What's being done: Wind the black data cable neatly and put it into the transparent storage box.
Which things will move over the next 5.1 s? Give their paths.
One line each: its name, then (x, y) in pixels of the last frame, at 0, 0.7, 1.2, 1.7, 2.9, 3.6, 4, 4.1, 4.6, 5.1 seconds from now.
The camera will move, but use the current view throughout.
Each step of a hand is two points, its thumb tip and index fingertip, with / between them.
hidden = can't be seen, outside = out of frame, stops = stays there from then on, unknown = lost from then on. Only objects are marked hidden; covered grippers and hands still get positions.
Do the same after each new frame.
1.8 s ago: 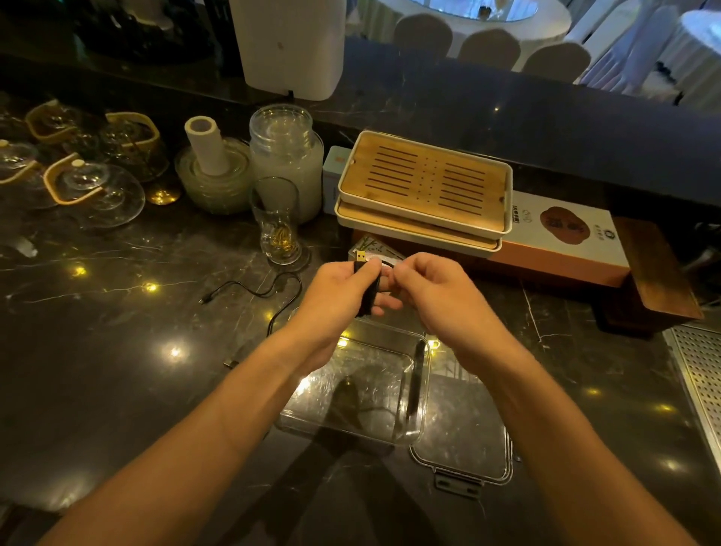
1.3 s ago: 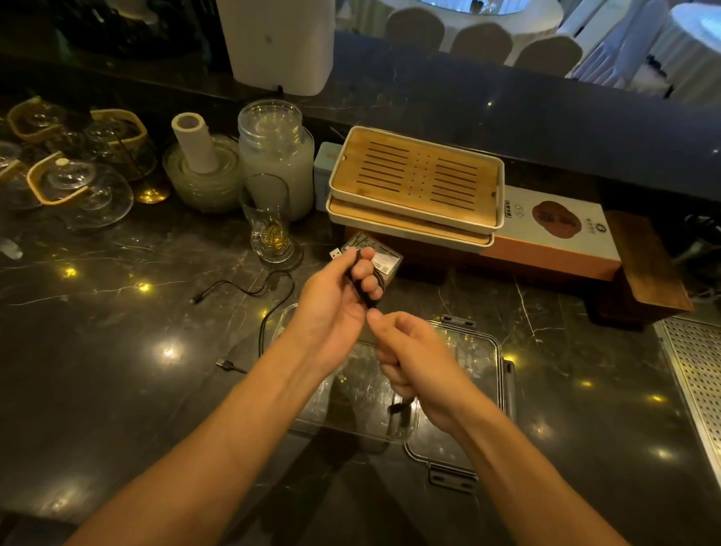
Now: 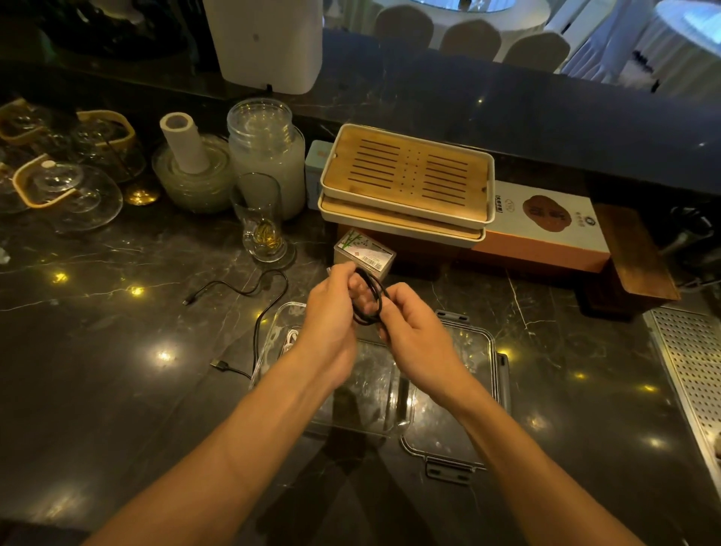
black USB data cable: (367, 298) (361, 297) (364, 313) (374, 310) (365, 318) (379, 317) (377, 295) (376, 292) (410, 321) (375, 284)
left hand: (357, 264)/(368, 285) (354, 247)/(384, 275) (355, 248)/(396, 281) (363, 258)/(395, 266) (376, 327)/(371, 330) (380, 320)/(374, 331) (369, 298)/(365, 313) (369, 295)/(365, 311) (404, 315)/(412, 329) (369, 279)/(374, 292)
right hand: (380, 299)/(368, 307) (368, 297)/(360, 317) (370, 283)/(357, 323) (369, 287)/(358, 301) (376, 304)/(381, 331) (382, 294)/(384, 316) (399, 298)/(399, 322) (400, 312)/(401, 331) (401, 279)/(400, 287) (388, 298)/(386, 325)

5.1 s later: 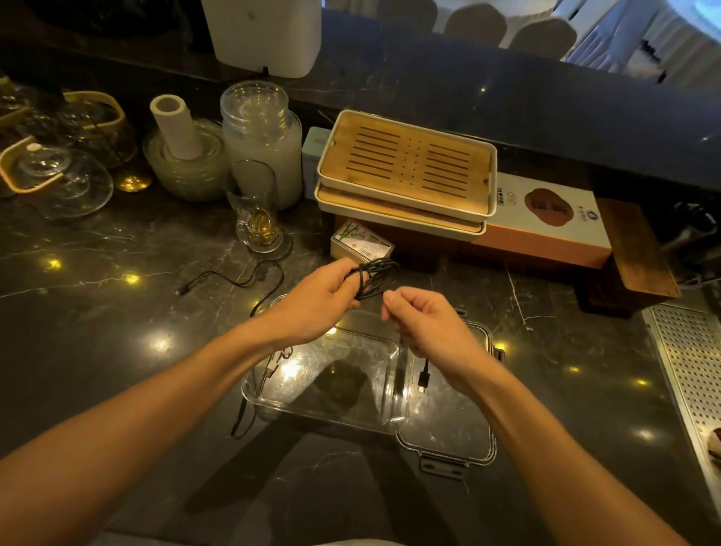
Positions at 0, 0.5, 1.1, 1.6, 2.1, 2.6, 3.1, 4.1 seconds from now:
black USB data cable: (371, 278) (377, 284) (374, 285) (393, 297) (377, 277) (379, 295) (407, 288) (384, 265)
left hand: (365, 273)/(370, 287) (373, 281)/(364, 288) (371, 290)/(371, 294) (379, 297)/(391, 301) (363, 278)/(367, 278) (371, 291)/(375, 294) (393, 293)/(402, 302) (373, 269)/(381, 258)
right hand: (385, 292)/(381, 321) (381, 298)/(382, 328) (373, 307)/(380, 315) (378, 276)/(395, 271) (377, 292)/(370, 314) (390, 287)/(400, 303) (397, 268)/(396, 292) (401, 286)/(390, 272)

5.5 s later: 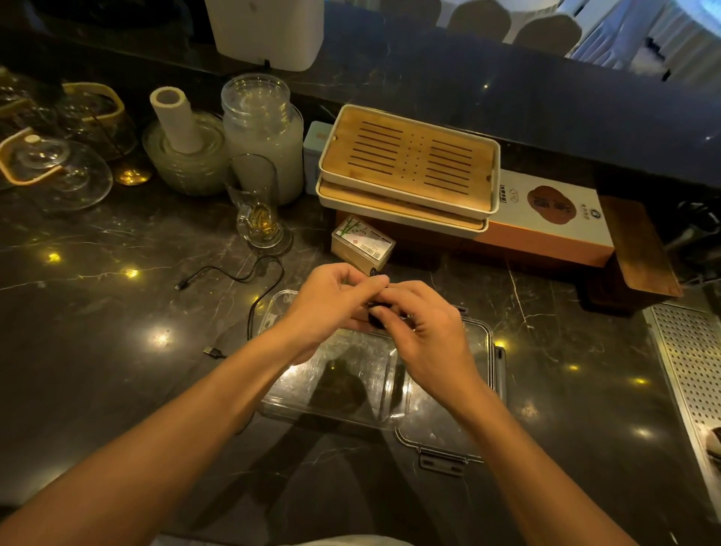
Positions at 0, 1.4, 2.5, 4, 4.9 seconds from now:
black USB data cable: (376, 310) (380, 292) (384, 292) (379, 269) (383, 263)
left hand: (380, 279)/(377, 291) (380, 284)/(379, 273) (375, 299)/(383, 271) (368, 270)/(371, 247) (376, 277)/(368, 252)
right hand: (380, 310)/(374, 294) (392, 291)/(379, 283) (391, 292)/(391, 287) (390, 272)/(385, 263) (382, 269)/(391, 274)

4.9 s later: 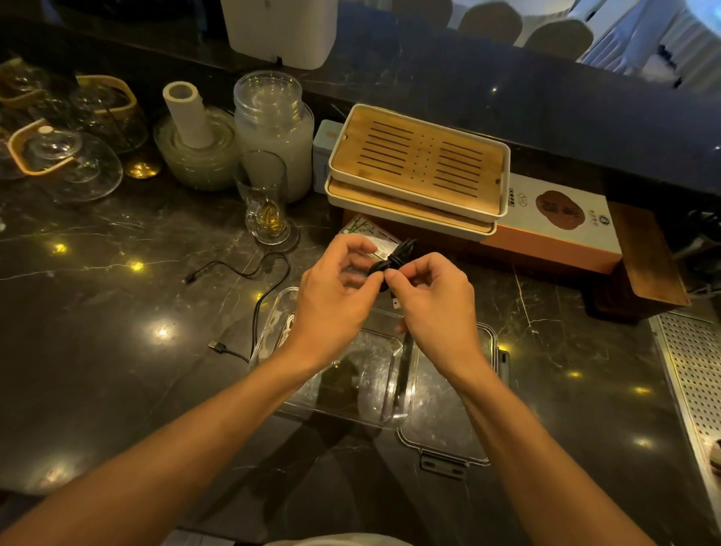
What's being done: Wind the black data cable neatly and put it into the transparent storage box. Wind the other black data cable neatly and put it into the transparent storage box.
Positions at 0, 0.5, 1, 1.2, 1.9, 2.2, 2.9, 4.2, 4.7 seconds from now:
black USB data cable: (391, 262) (389, 282) (331, 338) (320, 337) (305, 325) stops
black USB data cable: (257, 306) (257, 306) (257, 306) (257, 306) (257, 306) (257, 306) (250, 318) (414, 267) (432, 389)
left hand: (384, 276)/(377, 251) (374, 288)/(372, 268) (323, 349)/(323, 336) (312, 348)/(308, 337) (307, 338)/(309, 346) (303, 330)/(305, 343) (256, 320)/(248, 327) (366, 307)/(353, 351) (414, 237)/(437, 258)
right hand: (391, 268)/(400, 274) (383, 270)/(381, 293) (338, 340)/(334, 349) (330, 341)/(325, 346) (311, 334)/(311, 345) (328, 325)/(324, 334) (278, 264)/(278, 274) (508, 200)/(493, 196) (412, 313)/(415, 335)

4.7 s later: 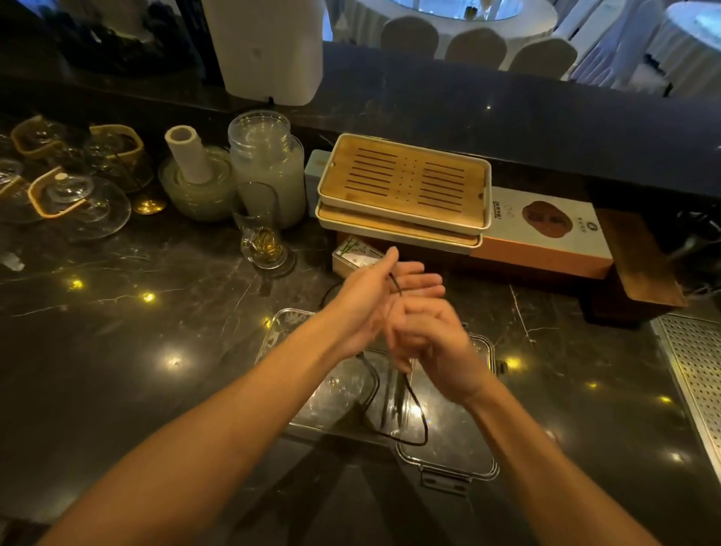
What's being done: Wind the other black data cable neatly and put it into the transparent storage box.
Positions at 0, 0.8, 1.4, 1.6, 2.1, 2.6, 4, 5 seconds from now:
black USB data cable: (415, 400) (383, 370) (393, 381) (391, 384) (378, 396) (380, 377) (357, 307) (424, 338)
left hand: (393, 254)/(418, 272) (390, 283)/(399, 302) (374, 272)/(389, 271) (384, 277)/(396, 274) (314, 227)/(327, 225) (339, 392)/(330, 382) (350, 252)/(369, 252) (373, 284)/(392, 310)
right hand: (388, 325)/(393, 347) (407, 264)/(388, 272) (389, 289)/(377, 304) (394, 291)/(379, 306) (370, 322)/(373, 350) (389, 281)/(396, 311) (345, 320)/(344, 336) (380, 278)/(387, 301)

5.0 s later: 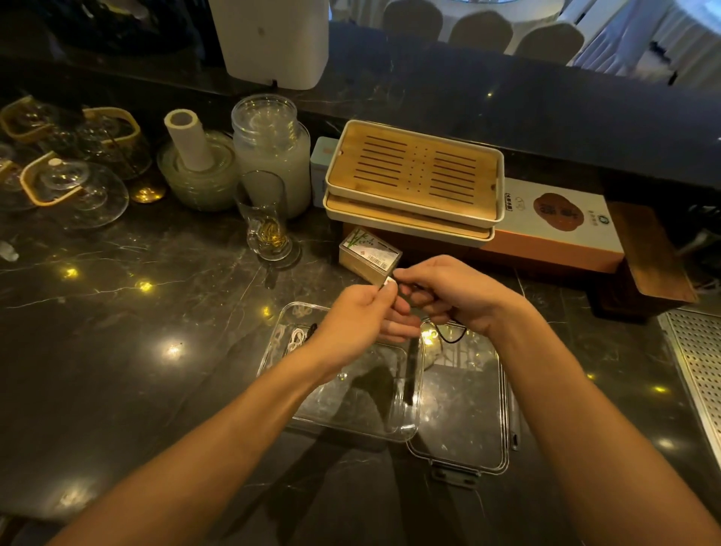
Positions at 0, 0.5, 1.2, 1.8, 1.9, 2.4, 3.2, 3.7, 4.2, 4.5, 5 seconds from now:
black USB data cable: (442, 335) (371, 288) (409, 329) (376, 290) (376, 291) (384, 314) (381, 323) (387, 291) (388, 299) (401, 309) (387, 281)
left hand: (390, 279)/(408, 306) (362, 242)/(386, 249) (399, 275)/(420, 290) (379, 250)/(399, 260) (382, 251)/(402, 259) (399, 286)/(415, 296) (402, 293)/(419, 306) (399, 288)/(412, 306) (400, 293)/(407, 312) (389, 272)/(399, 288) (376, 261)/(388, 282)
right hand: (396, 273)/(404, 298) (373, 307)/(383, 355) (400, 268)/(413, 296) (388, 317)/(394, 360) (390, 323)/(414, 357) (413, 267)/(408, 297) (397, 315)/(423, 326) (412, 290)/(400, 308) (430, 302)/(417, 318) (416, 323)/(394, 314) (396, 291)/(386, 299)

